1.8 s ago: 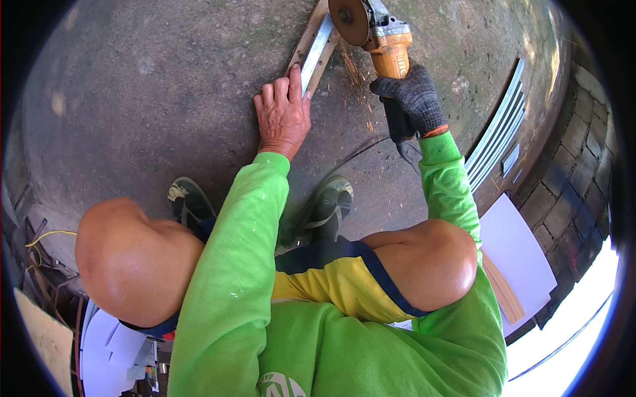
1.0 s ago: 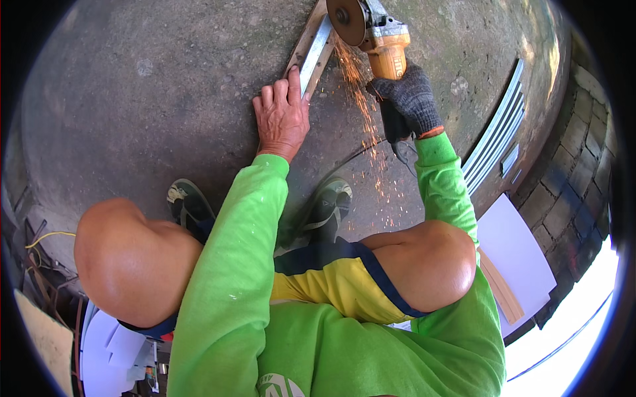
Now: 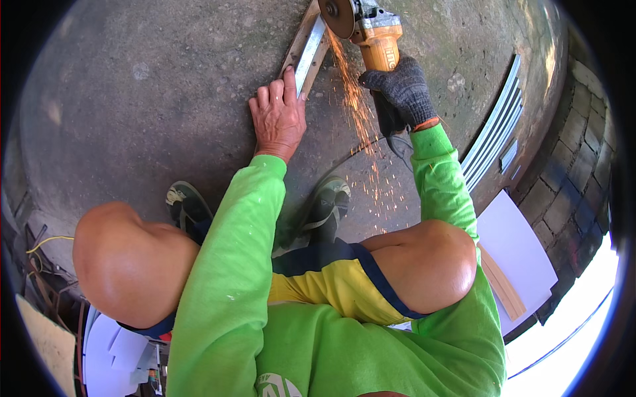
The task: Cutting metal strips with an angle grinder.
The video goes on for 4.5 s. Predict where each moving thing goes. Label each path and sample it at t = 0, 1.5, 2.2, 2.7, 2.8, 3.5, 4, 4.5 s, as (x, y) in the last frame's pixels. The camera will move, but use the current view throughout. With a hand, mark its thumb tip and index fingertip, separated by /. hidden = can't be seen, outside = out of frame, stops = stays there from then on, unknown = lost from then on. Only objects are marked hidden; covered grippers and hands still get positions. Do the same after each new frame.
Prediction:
orange angle grinder: (379, 48) (391, 61) (382, 57) (381, 57) (384, 58) (382, 50) (380, 49) (382, 55)
right hand: (359, 78)/(376, 64) (370, 91)/(386, 74) (363, 87)/(380, 68) (362, 88)/(380, 69) (362, 86)/(380, 66) (363, 78)/(380, 58) (362, 78)/(380, 61) (363, 84)/(381, 66)

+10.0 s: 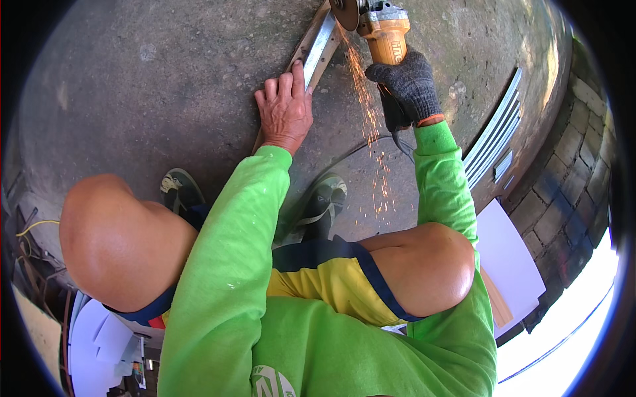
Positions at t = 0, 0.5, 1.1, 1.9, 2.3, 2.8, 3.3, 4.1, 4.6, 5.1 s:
orange angle grinder: (387, 42) (389, 47) (391, 56) (388, 47) (390, 54) (391, 59) (388, 49) (389, 52) (404, 59) (439, 89)
long silver metal strip: (311, 64) (312, 63) (312, 65) (312, 65) (311, 64) (311, 65) (311, 65) (313, 64) (311, 66) (324, 73)
right hand: (366, 70)/(383, 58) (370, 76)/(386, 63) (370, 82)/(388, 66) (369, 76)/(385, 64) (370, 82)/(386, 68) (370, 87)/(387, 69) (368, 77)/(384, 65) (368, 77)/(385, 65) (381, 86)/(394, 76) (415, 107)/(424, 103)

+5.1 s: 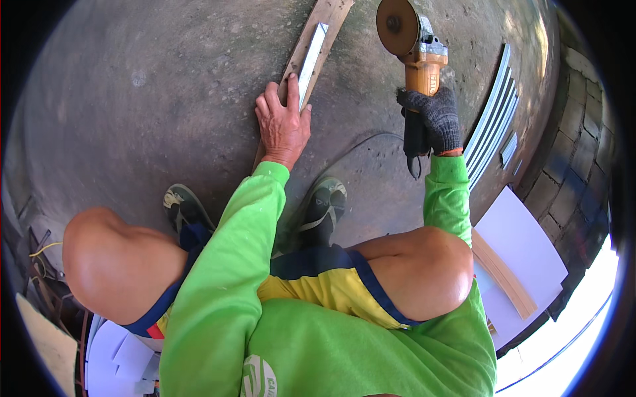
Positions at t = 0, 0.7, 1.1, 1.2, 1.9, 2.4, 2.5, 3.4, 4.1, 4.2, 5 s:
orange angle grinder: (422, 74) (395, 81) (396, 81) (394, 81) (394, 86) (393, 80) (392, 79) (411, 82) (441, 114) (442, 117) (464, 153)
long silver metal strip: (305, 77) (319, 87) (322, 88) (321, 88) (322, 89) (322, 89) (321, 89) (322, 89) (313, 77) (309, 65) (295, 30)
left hand: (307, 108)/(294, 75) (316, 112)/(309, 85) (318, 113)/(311, 86) (318, 113)/(310, 86) (318, 113)/(310, 86) (318, 114)/(311, 87) (318, 113)/(310, 87) (319, 114)/(312, 87) (314, 95)/(300, 80) (314, 86)/(301, 69) (298, 40)/(294, 23)
right hand: (400, 97)/(410, 92) (379, 110)/(391, 102) (379, 108)/(390, 99) (378, 107)/(388, 99) (377, 111)/(391, 98) (376, 106)/(391, 97) (374, 105)/(390, 96) (388, 105)/(398, 101) (419, 129)/(422, 124) (421, 131)/(424, 126) (443, 157)/(446, 154)

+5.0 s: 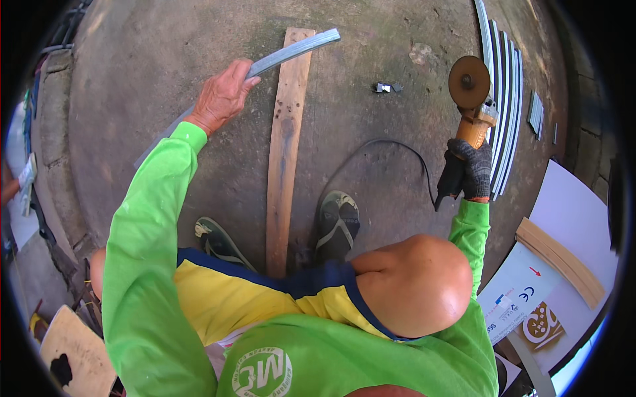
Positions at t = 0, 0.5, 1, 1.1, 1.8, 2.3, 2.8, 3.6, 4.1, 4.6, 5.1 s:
orange angle grinder: (473, 128) (454, 64) (439, 6) (419, 8) (394, 18) (364, 40) (359, 52) (344, 54) stops
long silver metal strip: (252, 69) (206, 116) (202, 85) (195, 92) (265, 196) (266, 192) (272, 197) stops
left hand: (258, 77)/(251, 65) (261, 74)/(252, 73) (267, 48)/(261, 45) (258, 53)/(250, 52) (292, 136)/(279, 134) (285, 141)/(269, 136) (288, 143)/(271, 134) stops
right hand: (452, 141)/(457, 138) (436, 93)/(446, 89) (423, 41)/(427, 39) (408, 35)/(410, 32) (395, 45)/(397, 43) (374, 71)/(373, 59) (370, 83)/(366, 60) (358, 82)/(354, 60) stops

